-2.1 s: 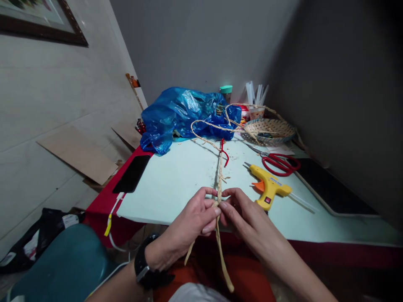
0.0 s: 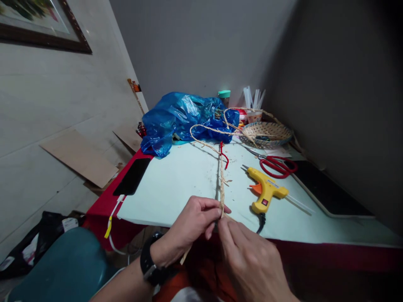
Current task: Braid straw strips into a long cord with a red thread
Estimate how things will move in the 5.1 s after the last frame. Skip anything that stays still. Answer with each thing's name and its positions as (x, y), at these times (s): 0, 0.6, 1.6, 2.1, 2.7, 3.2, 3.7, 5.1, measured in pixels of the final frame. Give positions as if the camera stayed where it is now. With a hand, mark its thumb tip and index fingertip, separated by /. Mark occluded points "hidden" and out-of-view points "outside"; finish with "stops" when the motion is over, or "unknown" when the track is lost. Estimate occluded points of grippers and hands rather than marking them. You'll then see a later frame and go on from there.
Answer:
braided straw cord: (222, 176) (220, 177) (222, 177) (226, 179) (225, 180) (222, 174) (222, 165) (218, 164)
left hand: (226, 209)/(232, 215) (227, 210)/(230, 214) (224, 245)/(233, 236) (233, 209)/(235, 218) (231, 215)/(240, 215) (223, 209)/(227, 215) (223, 203)/(224, 214) (221, 147)/(224, 149)
right hand: (227, 231)/(219, 234) (224, 206)/(223, 220) (223, 209)/(219, 219) (229, 216)/(221, 219) (236, 237)/(226, 230) (228, 204)/(225, 214) (218, 192)/(222, 206) (223, 176)/(222, 183)

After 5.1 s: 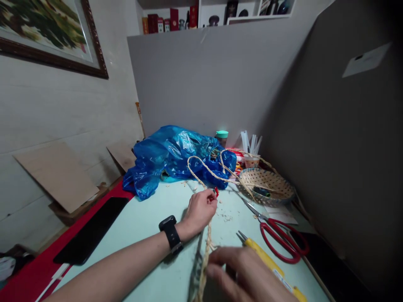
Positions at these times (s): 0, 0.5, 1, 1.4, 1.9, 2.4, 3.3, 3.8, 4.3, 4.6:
braided straw cord: (209, 231) (212, 185) (216, 183) (215, 183) (222, 175) (220, 174) (218, 177) (212, 177) stops
left hand: (215, 201)/(218, 204) (216, 199)/(222, 200) (221, 197)/(217, 191) (218, 197)/(217, 199) (221, 197)/(225, 200) (218, 196)/(223, 199) (220, 195)/(224, 198) (214, 198)/(220, 201) stops
right hand: (213, 264)/(211, 276) (223, 183)/(222, 186) (217, 183)/(220, 188) (215, 185)/(217, 189) (221, 169)/(222, 173) (219, 167)/(222, 171) (209, 180)/(215, 191) (208, 179)/(208, 179) stops

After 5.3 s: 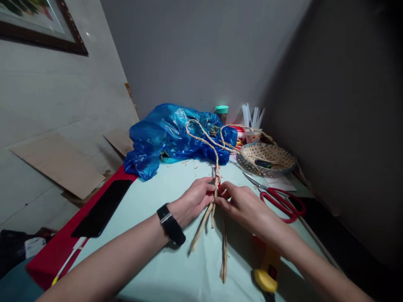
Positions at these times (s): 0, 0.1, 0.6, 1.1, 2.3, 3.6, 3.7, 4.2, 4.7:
braided straw cord: (217, 156) (217, 155) (211, 157) (210, 156) stops
left hand: (219, 191)/(223, 180) (220, 194)/(222, 185) (221, 204)/(215, 197) (221, 203)/(218, 199) (220, 214)/(219, 218) (217, 201)/(216, 214) (217, 199)/(215, 211) (220, 204)/(221, 207) (214, 206)/(213, 200)
right hand: (220, 197)/(220, 197) (217, 201)/(217, 199) (216, 202)/(219, 200) (215, 193)/(218, 200) (216, 196)/(218, 209) (219, 205)/(221, 218) (218, 213)/(215, 215) (215, 196)/(216, 209) (212, 200)/(216, 213)

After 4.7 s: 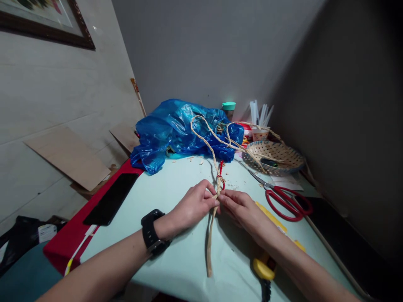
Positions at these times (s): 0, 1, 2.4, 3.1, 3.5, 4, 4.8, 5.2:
braided straw cord: (213, 153) (213, 153) (211, 154) (210, 151) (215, 151) (217, 150) (215, 150) (221, 121)
left hand: (219, 201)/(218, 195) (224, 196)/(222, 199) (224, 199)/(222, 206) (222, 201)/(221, 208) (224, 203)/(223, 210) (225, 204)/(224, 207) (219, 203)/(219, 205) (224, 206)/(220, 206)
right hand: (217, 195)/(220, 208) (220, 199)/(218, 209) (230, 209)/(237, 225) (239, 195)/(241, 206) (235, 161)/(235, 169) (238, 148)/(236, 152) (229, 139)/(227, 137) (284, 43)/(273, 52)

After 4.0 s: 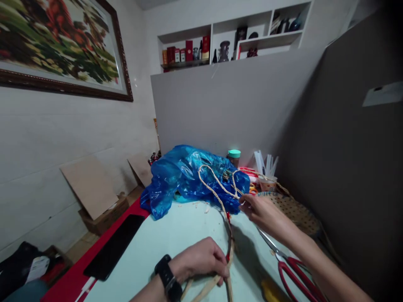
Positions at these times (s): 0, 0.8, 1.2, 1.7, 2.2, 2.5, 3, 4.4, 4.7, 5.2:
braided straw cord: (222, 204) (220, 201) (224, 180) (258, 167) (239, 156) (227, 179) (231, 189) (225, 197) stops
loose straw strip: hidden hidden hidden (299, 273) (299, 273) (299, 273) (299, 273) outside outside outside
left hand: (229, 275)/(228, 279) (223, 271)/(223, 274) (228, 278)/(224, 276) (228, 275)/(225, 278) (229, 270)/(228, 275) (228, 273)/(227, 279) (234, 274)/(229, 283) (228, 257)/(231, 269) (228, 255)/(233, 272) (231, 258)/(234, 271)
right hand: (242, 205)/(241, 208) (235, 190)/(233, 188) (272, 130)/(264, 133) (320, 69)/(304, 67) (275, 85)/(264, 82) (272, 122)/(268, 128) (280, 247)/(283, 249) (232, 282)/outside (233, 283)/outside (235, 285)/outside

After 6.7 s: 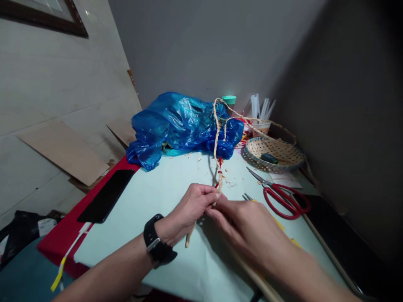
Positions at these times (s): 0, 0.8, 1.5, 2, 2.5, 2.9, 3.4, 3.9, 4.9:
loose straw strip: (246, 267) (202, 256) (217, 277) (224, 264) (163, 263) (172, 265) (175, 259) (195, 260) (238, 263)
left hand: (224, 196)/(228, 203) (216, 199)/(218, 186) (213, 227)/(223, 219) (224, 197)/(226, 200) (221, 204)/(218, 221) (224, 204)/(223, 213) (218, 200)/(218, 194) (213, 204)/(214, 205) (221, 200)/(225, 202)
right hand: (221, 208)/(220, 213) (216, 196)/(220, 209) (216, 198)/(216, 211) (220, 198)/(215, 208) (225, 208)/(232, 222) (224, 229)/(214, 221) (221, 199)/(220, 209) (217, 202)/(227, 222) (218, 202)/(213, 215)

